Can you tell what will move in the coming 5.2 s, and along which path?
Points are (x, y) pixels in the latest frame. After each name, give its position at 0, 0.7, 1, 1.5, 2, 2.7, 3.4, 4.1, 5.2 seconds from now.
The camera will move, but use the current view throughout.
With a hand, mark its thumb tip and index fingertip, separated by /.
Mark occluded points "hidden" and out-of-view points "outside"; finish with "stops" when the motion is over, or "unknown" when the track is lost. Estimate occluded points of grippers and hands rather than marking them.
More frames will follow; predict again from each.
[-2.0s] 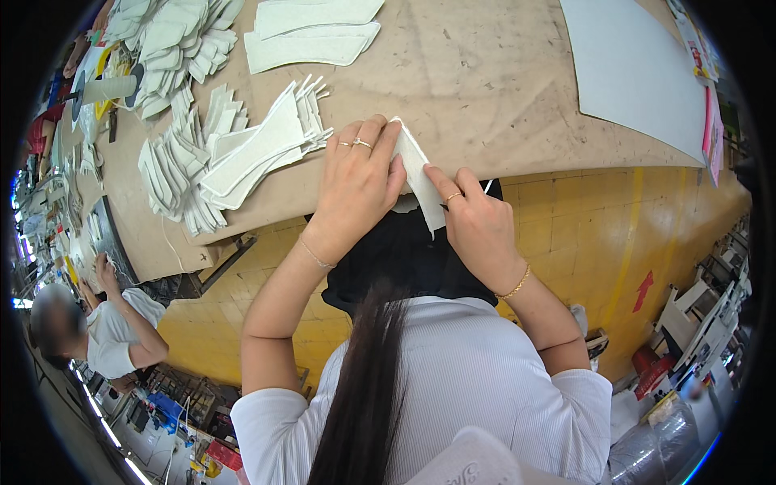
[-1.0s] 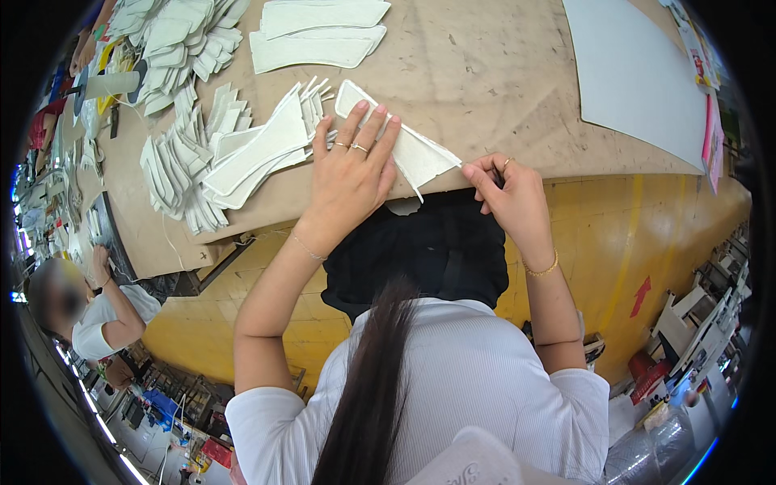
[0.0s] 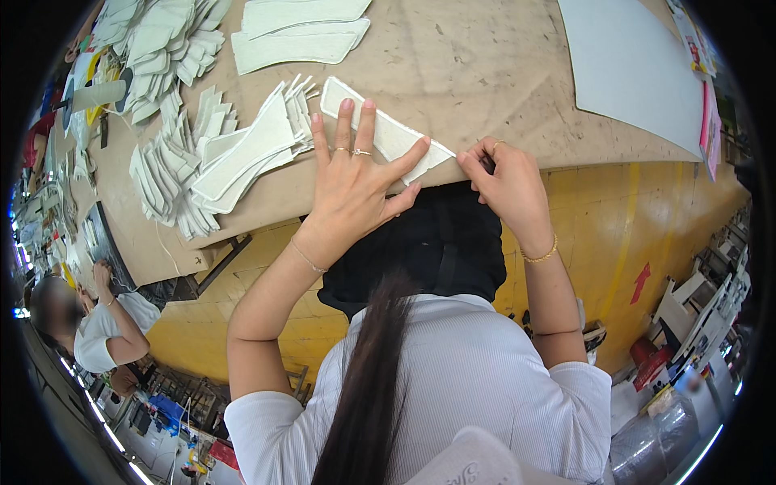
white fabric piece: (388, 135) (381, 128) (386, 133) (409, 155) (419, 172) (254, 153) stops
white fabric piece: (295, 48) (295, 48) (295, 48) (295, 48) (295, 48) (307, 46) (318, 45) (407, 156) (401, 161)
dark thread snips: (487, 162) (485, 163) (514, 149) (477, 168) (502, 153) (544, 133) (555, 138) (441, 109) (363, 107)
thin white tape strip: (453, 155) (454, 157) (477, 168) (466, 146) (480, 148) (502, 152) (517, 124) (404, 130) (351, 140)
left hand: (409, 185)/(426, 142) (427, 177)/(432, 142) (411, 153)/(408, 130) (421, 147)/(415, 137) (416, 167)/(409, 156) (260, 44)/(238, 40) (320, 39)/outside (370, 175)/(360, 152) (373, 179)/(367, 155)
right hand: (459, 153)/(472, 167) (462, 157)/(476, 162) (494, 152)/(503, 137) (474, 175)/(479, 140) (494, 148)/(494, 120) (509, 120)/(515, 116) (521, 122)/(529, 103) (408, 129)/(407, 101) (356, 133)/(367, 115)

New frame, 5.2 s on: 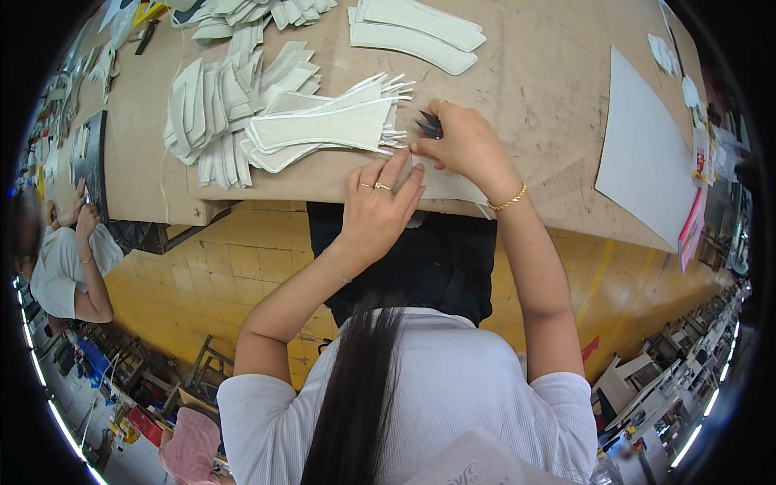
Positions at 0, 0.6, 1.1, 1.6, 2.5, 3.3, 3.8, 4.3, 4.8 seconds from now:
white fabric piece: (444, 186) (444, 184) (449, 183) (451, 184) (456, 187) (461, 190) stops
dark thread snips: (432, 126) (459, 138) (473, 144) (466, 147) (460, 148) (529, 195) (527, 185) (527, 183) (520, 180)
thin white tape strip: (409, 150) (420, 151) (431, 155) (433, 158) (429, 156) (472, 186) (477, 181) stops
left hand: (413, 193)/(420, 169) (411, 192)/(417, 166) (413, 191)/(414, 151) (412, 190)/(418, 152) (427, 198)/(445, 165) (424, 204)/(446, 171) (425, 203)/(460, 176) (429, 199)/(478, 181) (454, 205)/(493, 178)
right hand: (417, 147)/(430, 134) (439, 150)/(448, 144) (448, 157)/(460, 150) (451, 159)/(463, 143) (451, 160)/(458, 141) (502, 197)/(518, 195) (506, 186)/(516, 180) stops

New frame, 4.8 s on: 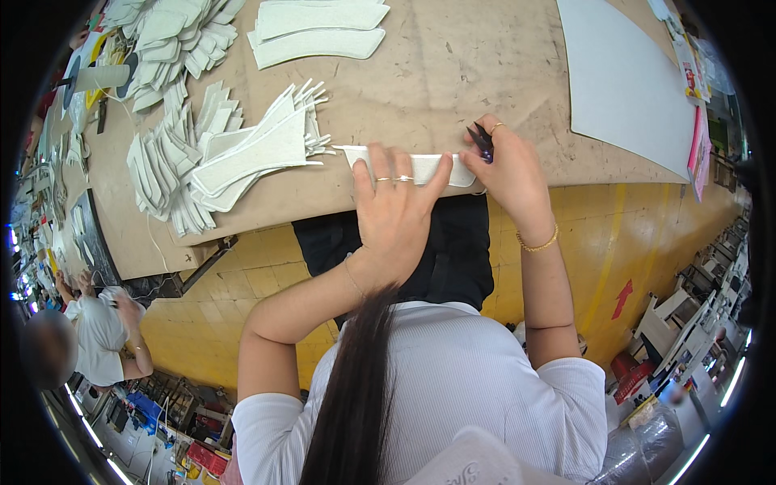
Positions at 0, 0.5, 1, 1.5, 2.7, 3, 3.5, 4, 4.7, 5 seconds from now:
white fabric piece: (415, 169) (409, 171) (411, 170) (429, 194) (447, 195) (450, 193) (475, 170) (471, 183) (481, 191) (483, 193)
dark thread snips: (481, 143) (514, 142) (508, 142) (513, 169) (492, 214) (497, 216) (484, 209) (490, 203) (516, 204) (522, 210)
thin white tape strip: (436, 155) (471, 156) (477, 157) (484, 157) (484, 174) (486, 176) (482, 169) (469, 207) (484, 198) (496, 210)
left hand: (413, 189)/(447, 151) (443, 194)/(457, 158) (444, 194)/(470, 158) (448, 197)/(473, 154) (454, 173)/(469, 154) (456, 172)/(469, 154) (479, 176)/(469, 157) (467, 146)/(473, 139) (455, 212)/(459, 188) (474, 190)/(475, 171)
right hand: (464, 151)/(475, 139) (488, 152)/(503, 142) (488, 154)/(501, 141) (492, 169)/(502, 157) (483, 216)/(493, 181) (490, 217)/(496, 182) (481, 215)/(486, 187) (484, 208)/(487, 181) (501, 203)/(503, 175) (507, 213)/(510, 187)

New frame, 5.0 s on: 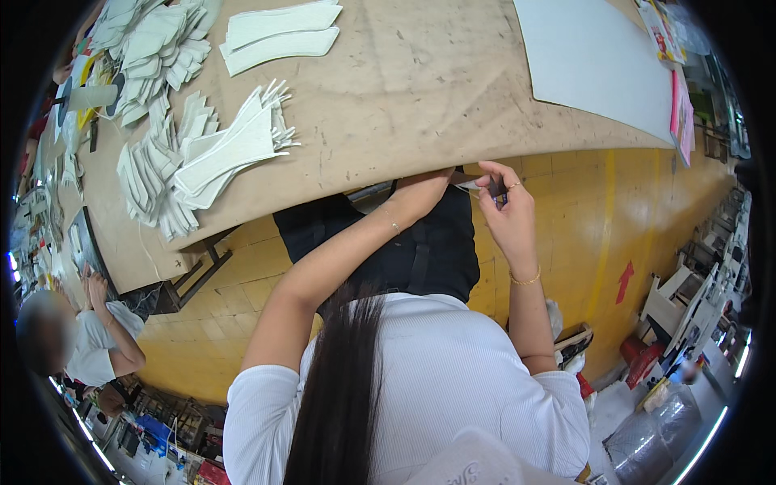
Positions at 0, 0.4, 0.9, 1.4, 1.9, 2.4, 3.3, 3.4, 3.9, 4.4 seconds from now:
white fabric piece: (461, 178) (473, 182) (449, 192) (395, 199) (348, 190) (378, 158) stops
dark thread snips: (497, 187) (502, 192) (520, 195) (506, 209) (468, 159) (414, 96) (407, 89) (407, 91) (399, 90) (413, 102)
thin white tape strip: (470, 189) (478, 196) (482, 208) (451, 199) (405, 184) (372, 103) (372, 104) (372, 104) (372, 104) (389, 119)
left hand: (451, 176)/(451, 158) (469, 192)/(479, 174) (448, 211)/(465, 178) (405, 241)/(406, 165) (366, 183)/(374, 146) (369, 110)/(355, 81) (357, 145)/(353, 115) (357, 145)/(353, 107) (357, 141)/(358, 102) (347, 153)/(358, 127)
right hand: (482, 191)/(482, 164) (489, 193)/(486, 168) (502, 194)/(502, 174) (466, 213)/(467, 185) (419, 165)/(417, 139) (379, 102)/(382, 93) (384, 99)/(388, 89) (385, 99)/(389, 88) (384, 102)/(388, 92) (393, 111)/(395, 96)

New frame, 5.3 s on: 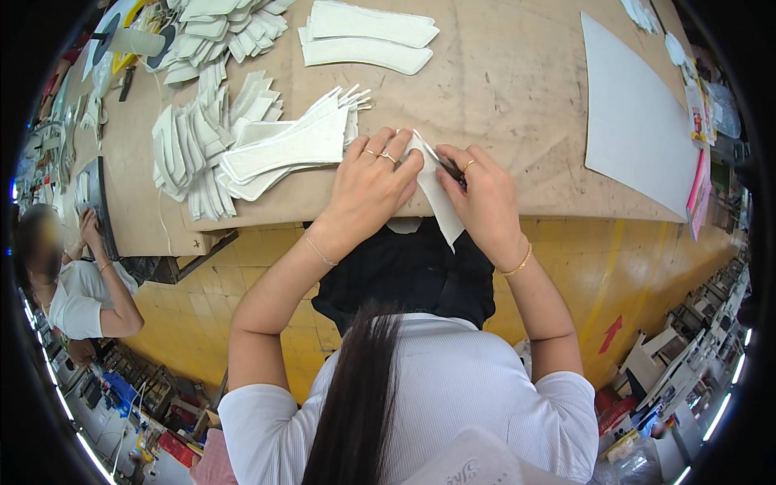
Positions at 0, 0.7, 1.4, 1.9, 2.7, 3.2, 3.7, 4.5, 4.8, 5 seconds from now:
white fabric piece: (435, 189) (437, 189) (433, 191) (429, 188) (415, 176) stops
dark thread snips: (451, 169) (457, 184) (446, 196) (439, 194) hidden hidden hidden hidden (491, 225) (496, 216)
thin white tape strip: (428, 147) (425, 145) (427, 151) (424, 147) (443, 175) (443, 176) (443, 176) (455, 186) (471, 201) (475, 199)
left hand: (407, 172)/(414, 154) (410, 173)/(413, 156) (410, 171)/(416, 138) (411, 162)/(410, 125) (392, 179)/(413, 148) (395, 183)/(413, 149) (407, 199)/(427, 171) (412, 204)/(437, 176) (420, 192)/(441, 163) (418, 186)/(426, 165)
right hand: (443, 170)/(441, 151) (448, 181)/(440, 161) (450, 191)/(436, 167) (446, 192)/(434, 163) (466, 212)/(454, 189) (464, 213)/(453, 192) (466, 210)/(457, 187) (484, 221)/(467, 194) (480, 221)/(478, 196) (484, 212)/(483, 192)

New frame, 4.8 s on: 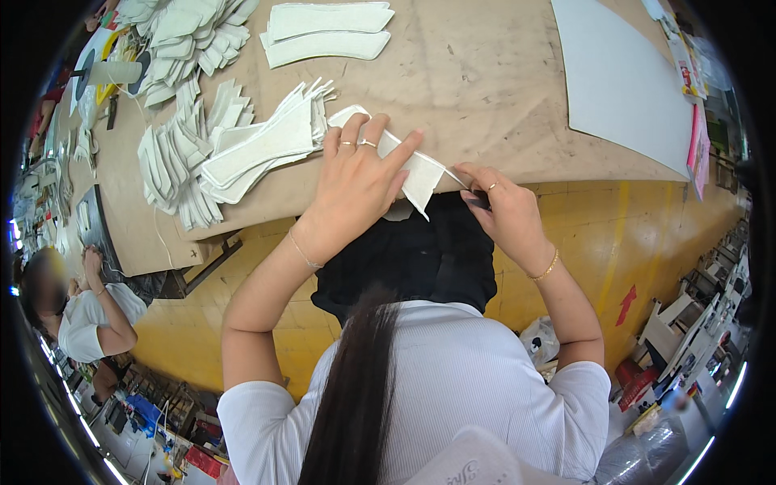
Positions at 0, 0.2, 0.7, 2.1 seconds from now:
white fabric piece: (393, 152) (392, 155) (405, 56) (269, 142)
dark thread snips: (478, 200) (482, 190) (512, 49) (469, 76)
thin white tape strip: (453, 177) (457, 174) (499, 144) hidden
left hand: (399, 175)/(416, 142) (397, 168)/(402, 147) (414, 58)/(402, 40) (293, 128)/(273, 95)
right hand: (466, 197)/(460, 171) (469, 187)/(465, 167) (493, 52)/(495, 42) (436, 81)/(444, 62)

